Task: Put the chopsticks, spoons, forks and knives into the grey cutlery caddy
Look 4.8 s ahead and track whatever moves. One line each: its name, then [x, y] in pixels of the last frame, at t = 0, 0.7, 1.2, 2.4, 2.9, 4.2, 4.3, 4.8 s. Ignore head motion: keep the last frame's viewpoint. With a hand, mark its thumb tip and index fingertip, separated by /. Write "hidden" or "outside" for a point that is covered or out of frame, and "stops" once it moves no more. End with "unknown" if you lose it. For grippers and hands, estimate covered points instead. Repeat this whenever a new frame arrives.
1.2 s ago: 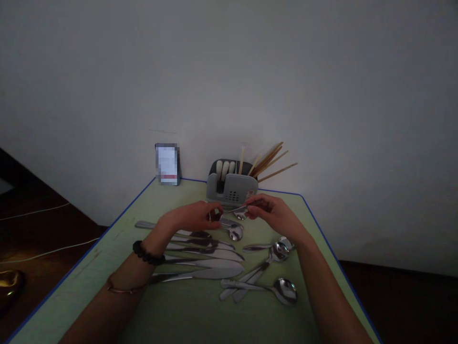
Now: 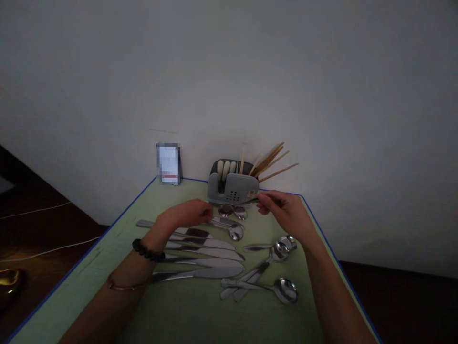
small steel spoon: [242, 204] [244, 153] hidden [234, 167] stops
round steel soup spoon: [223, 227] [223, 227] [223, 227] [223, 227] [223, 228] [216, 233] stops
steel spoon: [260, 287] [260, 287] [260, 287] [260, 287] [260, 281] [255, 257] stops
long steel spoon: [258, 274] [258, 274] [258, 274] [258, 274] [238, 286] hidden hidden hidden
large steel tablespoon: [258, 269] [258, 269] [258, 269] [258, 269] [235, 284] [256, 265] stops
left hand: [209, 217]/[209, 221] [209, 220]/[210, 218] [209, 221]/[210, 218] [212, 225]/[212, 222] [216, 233]/[216, 228] [205, 230]/[208, 226] [205, 230]/[208, 227] [229, 262]/[231, 253]
right hand: [258, 196]/[254, 199] [259, 142]/[256, 147] [229, 164]/[230, 163] [246, 207]/[245, 206] [243, 289]/[241, 274] [262, 246]/[261, 243] [263, 247]/[261, 244] [274, 239]/[271, 236]

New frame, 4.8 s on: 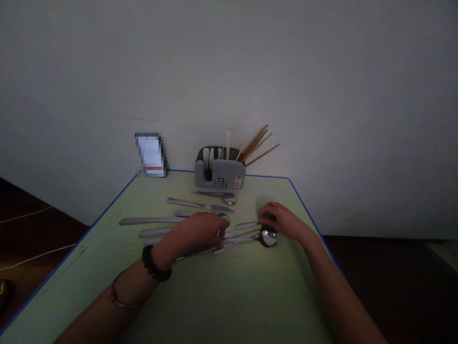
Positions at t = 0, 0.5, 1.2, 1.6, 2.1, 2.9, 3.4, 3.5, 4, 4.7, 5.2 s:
steel spoon: [245, 238] [244, 236] [231, 220] [232, 211] [238, 211] stops
long steel spoon: hidden hidden hidden hidden hidden [249, 225] [250, 213] [246, 213] [237, 190] [228, 168] [224, 166]
left hand: [219, 244]/[221, 235] [216, 239]/[214, 237] [206, 210]/[207, 208] [192, 217]/[196, 210] [197, 215]/[197, 214] [198, 215]/[196, 214] [213, 216]/[212, 208] [218, 217]/[218, 208] [220, 178]/[216, 186] [209, 158]/[211, 155] [215, 163]/[215, 159]
right hand: [262, 219]/[259, 217] [253, 221]/[253, 221] [241, 225]/[241, 229] [252, 214]/[249, 216] [264, 205]/[259, 203] [264, 220]/[260, 216] [267, 205]/[266, 210] [265, 202]/[264, 207] [236, 193]/[239, 201] [225, 167]/[223, 175] [222, 168]/[223, 173]

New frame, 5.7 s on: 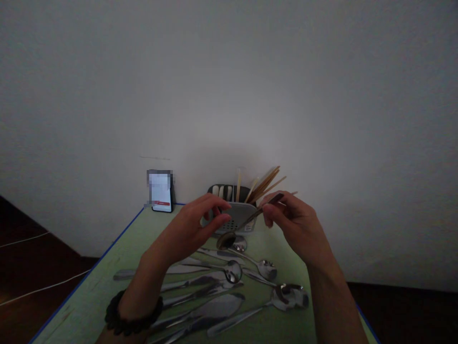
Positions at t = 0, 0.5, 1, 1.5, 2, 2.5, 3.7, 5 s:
long steel spoon: [252, 217] [268, 205] [264, 209] [258, 203] [216, 182] [205, 196] [208, 192] [208, 192]
left hand: [228, 216]/[230, 209] [236, 220]/[244, 225] [233, 218]/[232, 227] [220, 208]/[223, 202] [210, 212]/[211, 200] [206, 214]/[205, 204] [215, 259]/[215, 248] [219, 263]/[223, 255]
right hand: [262, 204]/[261, 207] [290, 192]/[284, 193] [280, 200]/[276, 201] [288, 194]/[276, 195] [219, 160]/[222, 169] [207, 185]/[205, 188] [252, 260]/[249, 251] [260, 265]/[260, 267]

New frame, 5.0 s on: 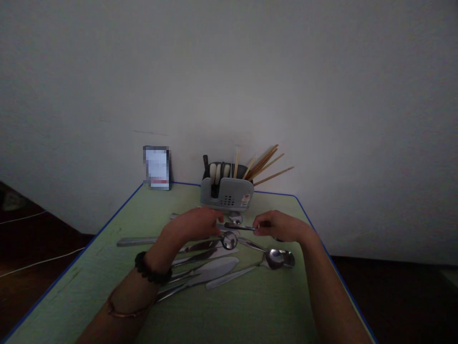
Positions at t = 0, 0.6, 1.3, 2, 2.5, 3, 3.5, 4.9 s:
round steel soup spoon: [211, 239] [213, 236] [218, 228] [229, 220] [239, 226] [259, 224] [261, 224] [257, 195]
steel table knife: [192, 281] [192, 281] [192, 281] [192, 281] [192, 281] [192, 281] [198, 276] [211, 290]
steel table knife: [193, 258] [193, 258] [193, 258] [193, 258] [193, 258] [193, 258] [212, 253] [218, 254]
left hand: [218, 231]/[222, 225] [204, 238]/[209, 233] [211, 230]/[210, 231] [225, 220]/[224, 223] [217, 226]/[220, 229] [221, 220]/[224, 213] [210, 275]/[216, 244] [237, 208]/[243, 205]
right hand: [255, 232]/[255, 235] [260, 233]/[256, 231] [256, 230]/[252, 223] [234, 235]/[232, 223] [245, 226]/[251, 237] [262, 228]/[261, 234] [258, 230]/[258, 234] [261, 185]/[254, 191]

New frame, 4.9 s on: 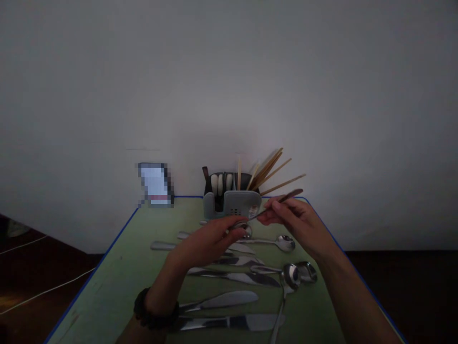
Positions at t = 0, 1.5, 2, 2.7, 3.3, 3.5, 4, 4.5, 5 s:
round steel soup spoon: [266, 210] [209, 184] stops
steel spoon: [263, 241] [263, 241] [263, 241] [256, 247] [254, 245] [255, 246] [266, 246] stops
large steel tablespoon: [283, 306] [283, 306] [283, 306] [283, 306] [283, 306] outside [278, 339] hidden hidden
steel table knife: [225, 323] [225, 323] [225, 323] [225, 323] [225, 323] [225, 323] [222, 318] [215, 313] [216, 315]
steel table knife: [208, 303] [208, 303] [208, 303] [208, 303] [208, 303] [208, 303] [215, 301] [223, 295] [223, 292]
left hand: [246, 229]/[252, 222] [210, 203]/[211, 191] [209, 205]/[208, 194] [224, 243]/[224, 233] [222, 246]/[222, 236] [225, 250]/[223, 237] [226, 263]/[227, 241] [236, 311]/[239, 259] [237, 300]/[236, 255]
right hand: [271, 203]/[264, 208] [208, 174]/[208, 178] [211, 173]/[208, 169] [260, 249]/[255, 241] [259, 253]/[251, 240] [257, 269]/[248, 241] [268, 309]/[254, 268] [266, 270]/[261, 262] [268, 269]/[263, 263]

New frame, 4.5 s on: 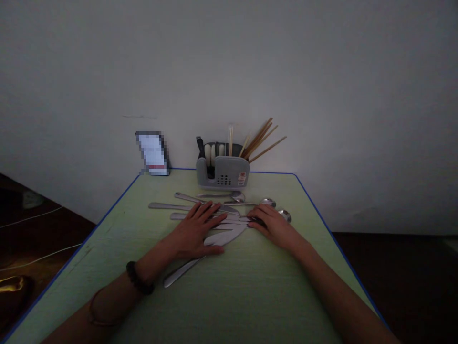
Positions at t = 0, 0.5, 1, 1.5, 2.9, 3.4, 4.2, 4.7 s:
steel spoon: [251, 204] [251, 204] [251, 204] [251, 204] [251, 204] [251, 204] [241, 200] [241, 202]
large steel tablespoon: hidden hidden hidden [240, 238] [247, 240] stops
steel table knife: [204, 252] [205, 254] [213, 260] [211, 258] [212, 267] stops
steel table knife: [211, 240] [212, 238] [207, 245] [208, 247] [201, 252] stops
left hand: [221, 250]/[227, 215] [222, 243]/[225, 212] [221, 258]/[226, 213] [219, 231]/[225, 213] [216, 229]/[223, 212] [215, 220]/[217, 202] [198, 197]/[200, 198] [202, 202]/[200, 201]
right hand: [250, 223]/[247, 218] [251, 222]/[248, 219] [251, 225]/[248, 218] [252, 230]/[251, 230] [263, 217]/[257, 211] [260, 214]/[255, 208] [239, 201]/[236, 200] [237, 206]/[237, 209]

